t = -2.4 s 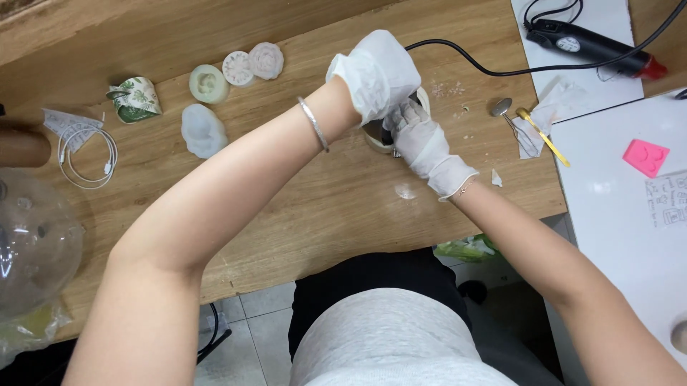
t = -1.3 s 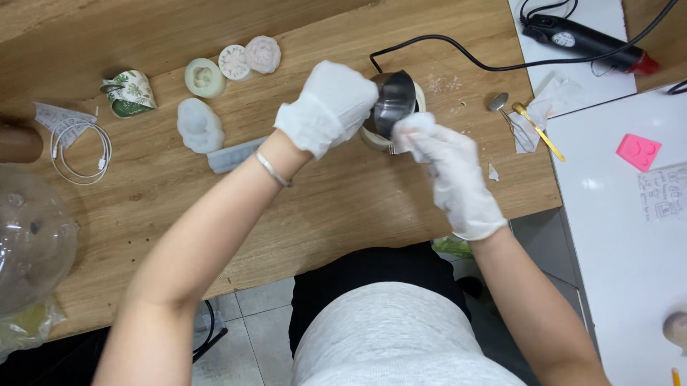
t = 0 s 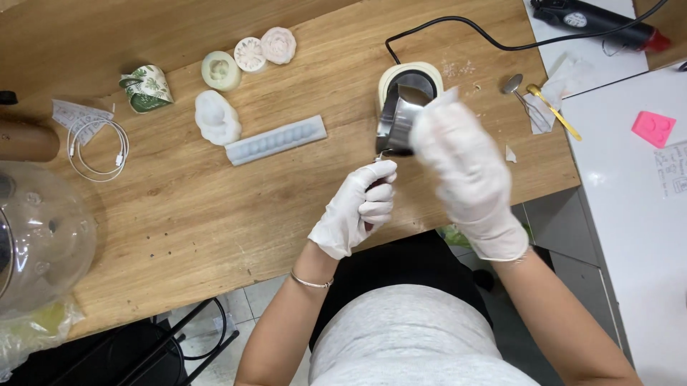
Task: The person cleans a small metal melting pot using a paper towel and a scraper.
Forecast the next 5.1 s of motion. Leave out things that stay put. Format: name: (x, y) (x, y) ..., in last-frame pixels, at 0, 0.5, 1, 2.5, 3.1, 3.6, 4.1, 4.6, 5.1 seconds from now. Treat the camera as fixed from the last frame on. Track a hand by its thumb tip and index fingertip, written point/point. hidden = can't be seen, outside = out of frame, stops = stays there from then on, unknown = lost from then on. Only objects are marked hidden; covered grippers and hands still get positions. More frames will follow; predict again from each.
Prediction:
small steel melting pot with wooden handle: (399, 120) (383, 116) (398, 125) (383, 161) (303, 169) (317, 172) (306, 173) (311, 173) (315, 174)
crumpled white paper towel: (432, 118) (396, 124) (397, 66) (369, 121) (424, 157) (434, 141) (420, 72) (427, 100) (403, 71)
left hand: (388, 167)/(384, 181) (384, 178)/(365, 190) (378, 186)/(351, 199) (377, 203)/(364, 224) (317, 200)/(315, 220) (328, 205)/(324, 226) (320, 207)/(316, 227) (323, 208)/(320, 228) (326, 211)/(320, 230)
right hand: (440, 148)/(422, 130) (418, 161)/(386, 134) (448, 79)/(439, 81) (399, 113)/(376, 125) (428, 165)/(425, 152) (446, 128)/(446, 128) (426, 83)/(412, 70) (429, 127)/(416, 111) (400, 91)/(397, 81)

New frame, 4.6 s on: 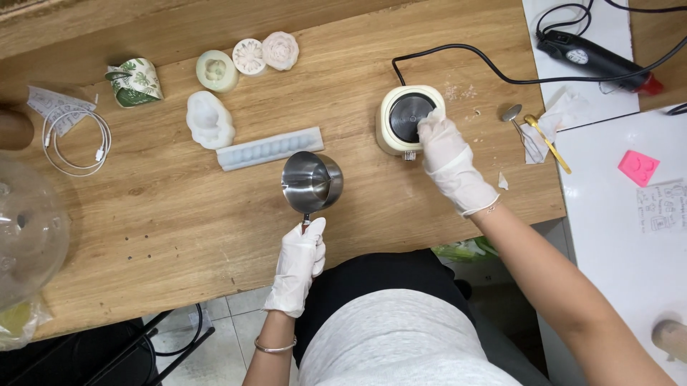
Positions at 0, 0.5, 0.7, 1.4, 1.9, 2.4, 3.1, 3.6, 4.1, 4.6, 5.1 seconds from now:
small steel melting pot with wooden handle: (311, 182) (315, 184) (308, 188) (307, 186) (338, 173) (428, 96) (436, 152) (434, 162) (439, 167) (436, 171) (435, 173)
crumpled white paper towel: (434, 116) (412, 84) (439, 100) (414, 133) (484, 115) (457, 238) (475, 196) (437, 152) (432, 173) (432, 164) hidden
left hand: (322, 218)/(317, 240) (324, 223)/(317, 242) (318, 225)/(312, 245) (316, 225)/(308, 245) (343, 215)/(336, 231) (419, 140)/(408, 154) (410, 193)/(391, 198) (426, 216)/(408, 221) (420, 212)/(401, 214) (423, 216)/(404, 222) (418, 219)/(406, 217)
right hand: (433, 143)/(421, 125) (408, 103)/(405, 93) (424, 114)/(426, 109) (405, 152)/(400, 139) (485, 128)/(475, 118) (458, 245)/(459, 235) (488, 191)/(489, 184) (435, 154)/(433, 146) (438, 178)/(428, 166) (432, 178)/(432, 169) (433, 176)/(434, 169)

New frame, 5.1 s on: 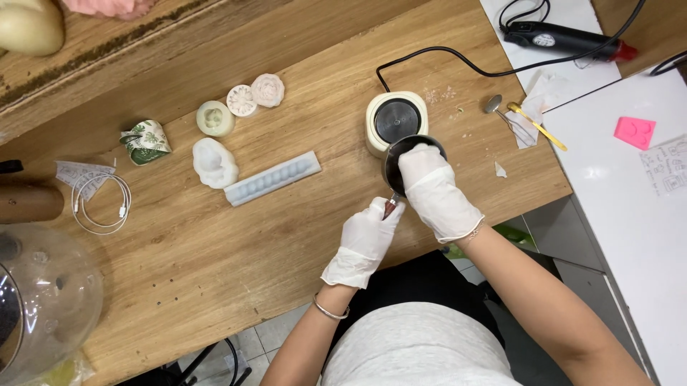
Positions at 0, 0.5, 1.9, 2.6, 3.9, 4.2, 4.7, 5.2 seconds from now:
small steel melting pot with wooden handle: (410, 163) (418, 168) (431, 209) (438, 237) (421, 147) (427, 99) (418, 100) (413, 114)
crumpled white paper towel: hidden hidden (456, 114) (394, 204) (433, 121) (442, 144) (491, 174) (476, 144)
left hand: (402, 209)/(391, 210) (408, 211)/(394, 217) (400, 240)/(383, 249) (394, 256)/(377, 258) (400, 193)/(383, 202) (415, 159)/(400, 167) (409, 155)/(398, 163) (410, 167)/(402, 180)
right hand: (414, 167)/(414, 161) (410, 168)/(411, 165) (458, 104)/(461, 108) (406, 216)/(405, 215) (426, 127)/(435, 109) (431, 123)/(449, 104) (499, 152)/(500, 150) (495, 127)/(478, 123)

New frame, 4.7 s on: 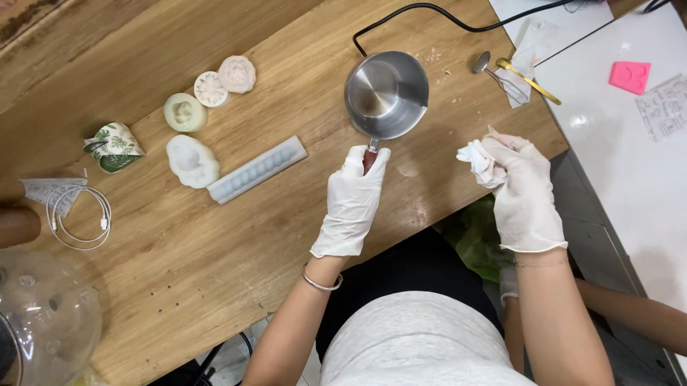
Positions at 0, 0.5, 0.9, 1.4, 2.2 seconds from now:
small steel melting pot with wooden handle: (386, 95) (382, 113) (391, 124) (371, 105) (393, 90)
crumpled white paper towel: (480, 163) (459, 135) (471, 138) (474, 175) (456, 156)
left hand: (386, 153)/(376, 162) (389, 167)/(383, 180) (396, 173)/(391, 186) (381, 145)/(382, 155) (451, 190)/(445, 173)
right hand: (486, 139)/(489, 133) (478, 116)/(459, 109) (499, 123)/(495, 118) (498, 152)/(482, 151) (476, 152)/(486, 144)

